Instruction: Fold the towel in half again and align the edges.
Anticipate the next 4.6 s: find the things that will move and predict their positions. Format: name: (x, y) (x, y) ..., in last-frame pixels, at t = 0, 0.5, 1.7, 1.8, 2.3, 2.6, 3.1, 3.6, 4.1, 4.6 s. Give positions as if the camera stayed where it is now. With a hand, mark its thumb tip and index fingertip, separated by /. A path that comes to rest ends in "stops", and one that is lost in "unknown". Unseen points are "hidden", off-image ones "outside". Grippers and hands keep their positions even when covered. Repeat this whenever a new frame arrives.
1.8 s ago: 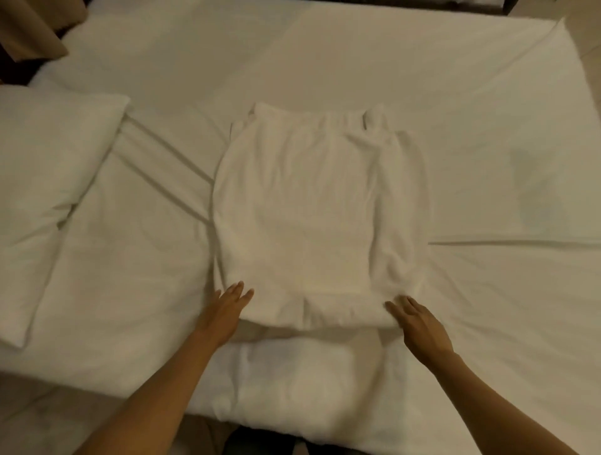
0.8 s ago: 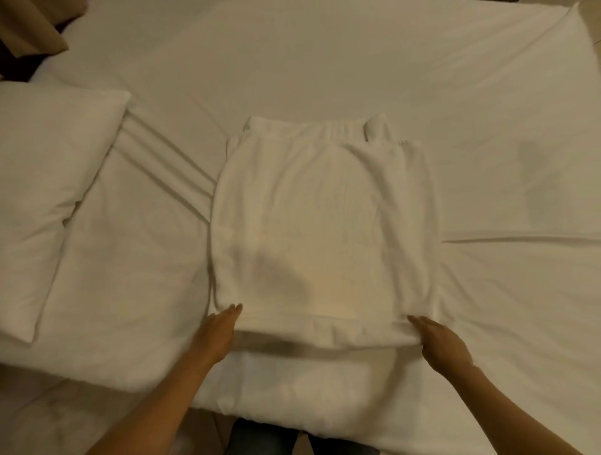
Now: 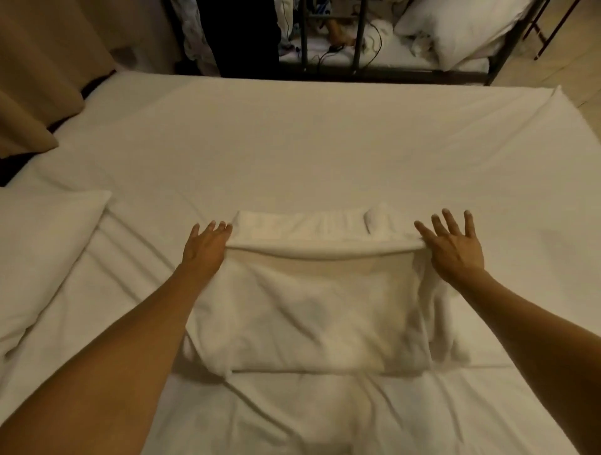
white towel: (327, 296) (322, 267) (322, 273) (329, 286) (347, 425) (348, 445) (346, 453) (346, 453) (345, 442) (341, 443)
left hand: (211, 238)/(228, 216) (275, 253)/(265, 233) (206, 342)/(221, 311) (204, 360)/(221, 324) outside outside outside (177, 434)/(171, 397) (210, 387)/(204, 358) (208, 372)/(206, 374)
right hand: (440, 240)/(421, 214) (373, 248)/(376, 227) (420, 320)/(396, 296) (431, 338)/(406, 311) outside outside outside outside outside outside

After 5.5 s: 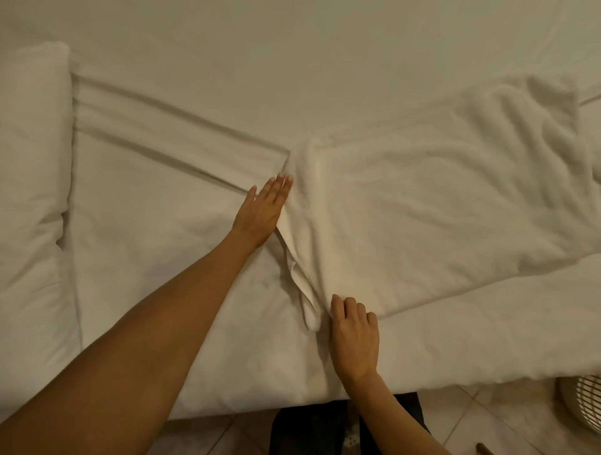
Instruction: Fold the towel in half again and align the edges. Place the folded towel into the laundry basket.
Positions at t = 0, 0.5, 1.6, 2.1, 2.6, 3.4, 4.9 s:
white towel: (441, 199) (422, 201) (416, 208) (417, 205) (416, 206) (405, 220) (481, 210)
left hand: (269, 206)/(286, 179) (224, 180)/(253, 164) (315, 338)/(286, 303) (317, 317)/(303, 293) (255, 328)/(251, 296) (338, 236)/(327, 202) (507, 156)/(552, 133)
right hand: (340, 329)/(337, 310) (313, 334)/(303, 300) (356, 311)/(331, 278) (354, 308)/(334, 274) (370, 304)/(344, 271) (474, 256)/(489, 230) (571, 195)/(586, 192)

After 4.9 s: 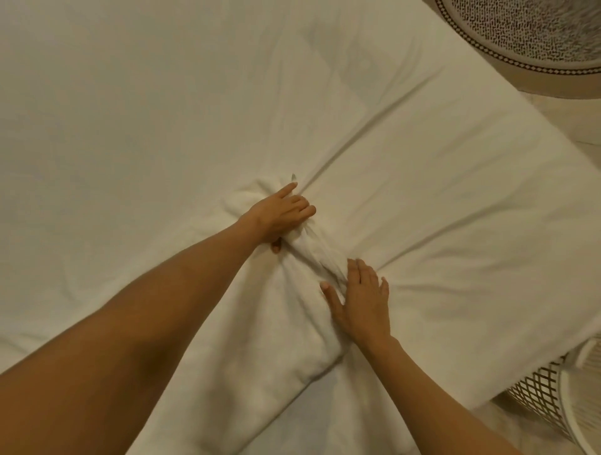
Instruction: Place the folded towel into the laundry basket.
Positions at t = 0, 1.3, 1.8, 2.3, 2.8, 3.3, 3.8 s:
white towel: (268, 314) (156, 394) (100, 430) outside (55, 454) (55, 454) (89, 433)
left hand: (277, 245)/(306, 209) (164, 281)/(179, 274) (5, 423)/(31, 399) outside/(15, 415) (44, 442)/(47, 398) (68, 445)/(62, 405) outside
right hand: (323, 280)/(352, 256) (252, 391)/(242, 343) outside outside outside outside/(165, 413) outside/(180, 436)

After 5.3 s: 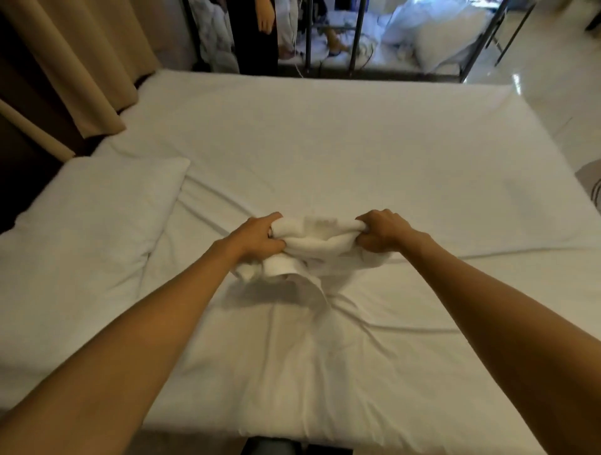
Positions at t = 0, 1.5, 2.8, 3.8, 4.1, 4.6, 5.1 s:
white towel: (315, 250) outside outside outside outside outside outside
left hand: (283, 244)/(287, 229) outside outside outside outside outside outside
right hand: (361, 237)/(355, 237) outside outside outside outside outside outside

